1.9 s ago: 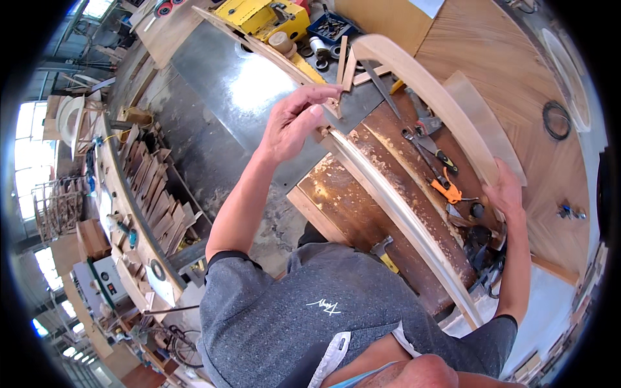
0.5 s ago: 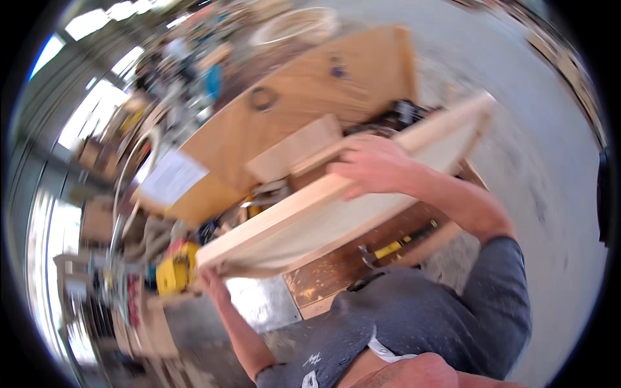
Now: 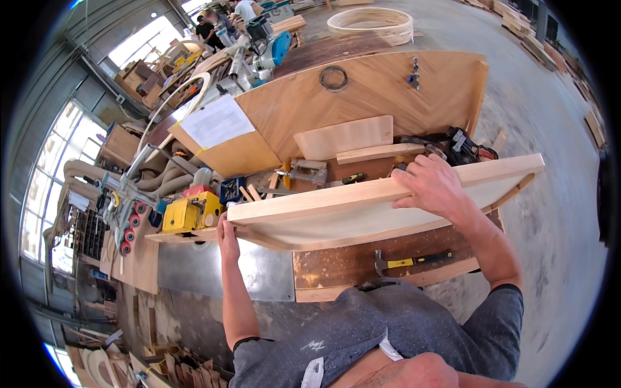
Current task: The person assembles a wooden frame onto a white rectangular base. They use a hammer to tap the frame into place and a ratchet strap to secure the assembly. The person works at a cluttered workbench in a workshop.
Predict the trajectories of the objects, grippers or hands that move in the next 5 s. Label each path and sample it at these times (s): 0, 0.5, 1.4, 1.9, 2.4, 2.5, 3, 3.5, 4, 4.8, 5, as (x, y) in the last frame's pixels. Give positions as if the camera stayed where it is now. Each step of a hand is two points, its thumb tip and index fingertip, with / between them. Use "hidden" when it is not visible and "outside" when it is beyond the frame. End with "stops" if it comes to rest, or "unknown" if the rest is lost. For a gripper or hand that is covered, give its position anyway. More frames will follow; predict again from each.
wood-framed panel with white underside: (364, 221) (379, 224) (440, 205) (476, 195) (474, 193) (474, 192) (473, 195) (474, 194) (479, 193) (468, 196) (457, 200)
long wooden frame rail: (364, 192) (374, 193) (436, 178) (473, 159) (473, 154) (472, 154) (470, 157) (472, 158) (476, 163) (464, 168) (452, 177)
left hand: (227, 219)/(234, 209) (353, 221)/(348, 180) (356, 204)/(345, 185) (360, 199)/(349, 181) (357, 196)/(347, 178) (354, 196)/(345, 179) (349, 197)/(340, 184) (349, 200)/(342, 181) (369, 206)/(355, 186) (390, 204)/(371, 180) (393, 209)/(374, 185)
right hand: (401, 206)/(401, 178) (403, 207)/(403, 179) (549, 166)/(545, 156) (532, 158)/(522, 157) (528, 165)/(524, 157) (527, 168)/(524, 157) (524, 172)/(524, 157) (533, 164)/(523, 161) (532, 159)/(521, 156) (535, 157)/(528, 156) (535, 161)/(528, 162)

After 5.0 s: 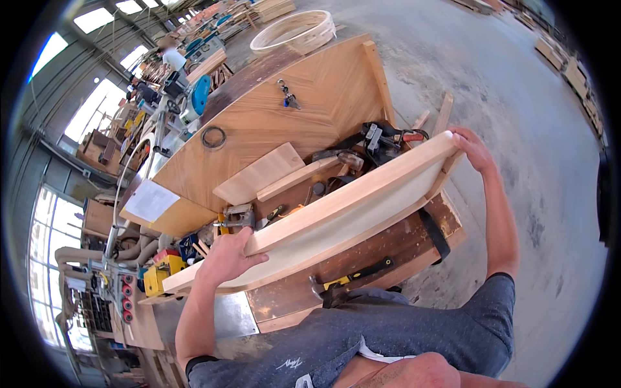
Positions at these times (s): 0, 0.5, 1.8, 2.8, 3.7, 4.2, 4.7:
wood-framed panel with white underside: (335, 231) (337, 229) (308, 247) (360, 219) (365, 216) (363, 214) (363, 224)
long wooden frame rail: (322, 209) (326, 210) (295, 234) (344, 187) (349, 188) stops
claw hammer with yellow and black handle: (344, 279) (344, 279) (344, 279) (411, 258) (497, 161) (498, 161) (483, 130)
left hand: (266, 259)/(246, 242) (270, 262)/(247, 248) (283, 256)/(268, 240) (274, 256)/(261, 239) (273, 257)/(263, 237) (265, 259)/(256, 238) (264, 256)/(260, 239)
right hand: (452, 138)/(449, 139) (455, 143)/(446, 139) (392, 241)/(390, 232) (415, 273)/(414, 268) (491, 157)/(494, 175) (490, 158)/(493, 176) (480, 141)/(482, 148)

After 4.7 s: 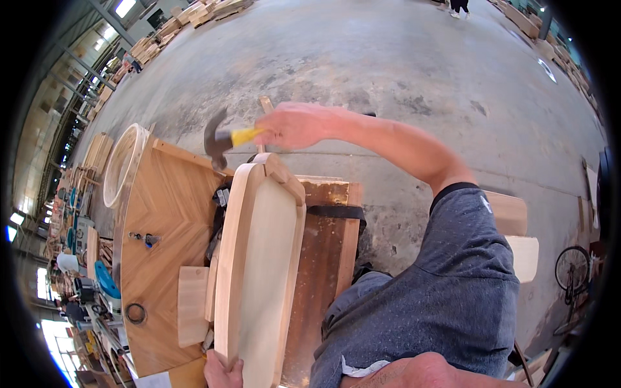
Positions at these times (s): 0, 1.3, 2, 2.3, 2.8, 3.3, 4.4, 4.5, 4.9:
wood-framed panel with white underside: (267, 276) (232, 297) (230, 280) (229, 281) (238, 292) (231, 324) (229, 338) (229, 337) (224, 342)
long wooden frame rail: (231, 267) (248, 297) (242, 285) (241, 285) (249, 298) (246, 334) (245, 346) stops
claw hammer with yellow and black handle: (247, 134) (222, 162) (228, 149) (232, 145) (258, 130) (211, 200) (217, 287) stops
amber mallet with wooden handle: (218, 256) (218, 256) (218, 256) (218, 256) (218, 256) (218, 256) (247, 241) stops
left hand: (236, 364)/(221, 357) (249, 378)/(236, 359) (244, 382)/(230, 363) (237, 378)/(229, 356) (247, 375)/(226, 355) (245, 368)/(234, 358) (248, 361)/(238, 355) (248, 360)/(238, 354) (248, 359)/(245, 357)
right hand: (259, 140)/(271, 138) (263, 148)/(273, 148) (263, 141)/(269, 145) (264, 139)/(268, 146) (275, 132)/(281, 137) (223, 191)/(220, 186) (261, 265)/(257, 256) (263, 261)/(257, 253) (263, 252)/(260, 247)

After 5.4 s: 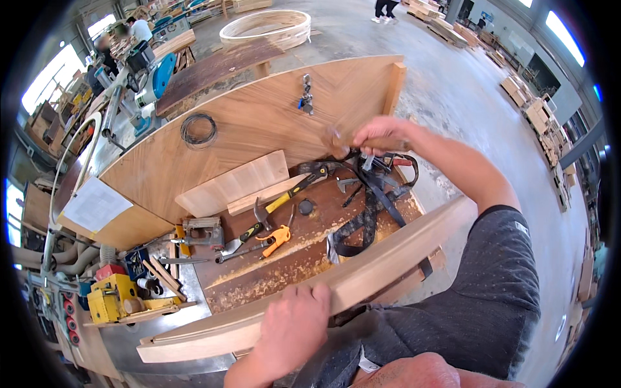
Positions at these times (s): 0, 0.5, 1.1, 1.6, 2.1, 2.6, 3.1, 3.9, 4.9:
wood-framed panel with white underside: (325, 283) (374, 272) (381, 262) (372, 261) (370, 268) (330, 294) (266, 314) (203, 337) (209, 329)
long wooden frame rail: (340, 293) (362, 258) (366, 234) (357, 234) (354, 241) (315, 275) (225, 278) (214, 275) (218, 252)
amber mallet with wooden handle: (361, 143) (510, 141) (504, 196) (468, 200) (475, 197) (503, 163) (426, 166) (264, 257) (252, 266)
left hand: (318, 317)/(312, 303) (315, 307)/(305, 282) (301, 301)/(294, 270) (292, 309)/(284, 285) (294, 306)/(284, 280) (296, 303)/(288, 280) (279, 310)/(248, 288) (157, 338)/(143, 321) (153, 335)/(137, 314)
right hand: (356, 144)/(361, 147) (516, 180)/(513, 159) (506, 206)/(501, 200) (480, 215)/(473, 212) (486, 212)/(483, 202) (506, 208)/(510, 184) (423, 222)/(423, 220) (259, 311)/(248, 289) (254, 313)/(259, 280)

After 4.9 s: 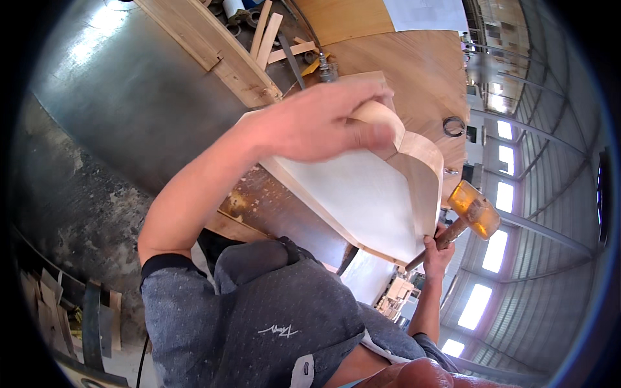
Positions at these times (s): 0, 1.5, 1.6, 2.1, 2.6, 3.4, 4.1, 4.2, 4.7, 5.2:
wood-framed panel with white underside: (349, 194) (377, 228) (391, 242) (395, 251) (387, 245) (379, 240) (324, 281) (311, 275) (296, 260) (297, 228)
long wooden frame rail: (427, 184) (398, 209) (412, 225) (416, 234) (409, 226) (399, 221) (312, 319) (297, 317) (272, 302) (273, 276)
amber mallet with wooden handle: (454, 229) (431, 243) (434, 260) (428, 279) (397, 285) (376, 270) (360, 310) (348, 312) (320, 307) (333, 292)
left hand: (370, 142)/(384, 95) (421, 152)/(425, 126) (407, 207)/(432, 186) (405, 238)/(424, 214) (408, 228)/(426, 210) (401, 235)/(420, 218) (277, 318)/(300, 301) (261, 315)/(285, 301) (230, 289)/(253, 280) (255, 268)/(269, 258)
right hand: (426, 238)/(433, 226) (422, 269)/(423, 257) (423, 279)/(426, 269) (420, 285)/(425, 282) (398, 282)/(393, 284) (374, 270)/(369, 272) (355, 308)/(352, 305) (343, 309)/(340, 306) (318, 302)/(316, 301) (328, 287)/(325, 285)

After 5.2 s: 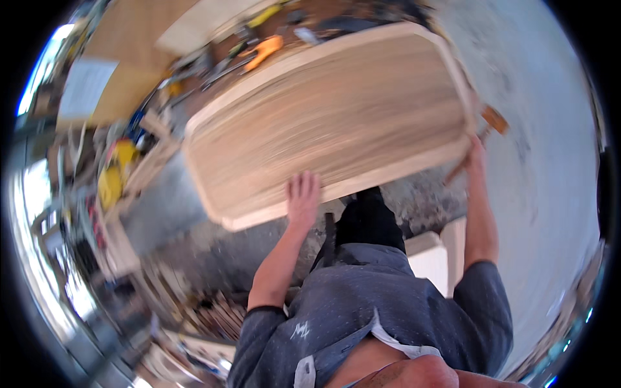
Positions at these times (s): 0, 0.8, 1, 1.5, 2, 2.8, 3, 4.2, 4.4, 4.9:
wood-framed panel with white underside: (325, 121) (278, 135) (267, 142) (288, 135) (310, 138) (326, 133) (332, 127) (349, 110) (351, 109) (356, 103)
long wooden frame rail: (354, 184) (321, 193) (304, 199) (313, 199) (340, 201) (352, 204) (357, 199) (374, 183) (379, 183) (426, 176)
amber mallet with wooden handle: (482, 138) (344, 99) (318, 98) (222, 73) (198, 53) stops
black ratchet strap: outside outside outside outside outside outside outside (550, 63) (547, 39) (551, 60)
left hand: (315, 194)/(317, 176) (307, 201)/(282, 183) (266, 213)/(241, 213) (244, 214)/(232, 220) (238, 217)/(232, 219) (279, 218)/(252, 228) (290, 205)/(259, 212) (364, 165)/(365, 121) (410, 187)/(434, 155) (464, 170)/(469, 147)
right hand: (473, 135)/(470, 133) (360, 111)/(361, 106) (334, 109)/(334, 102) (239, 75)/(236, 65) (237, 63)/(238, 56) outside outside (549, 73)/(546, 77) (545, 48)/(543, 55) (545, 65)/(542, 70)

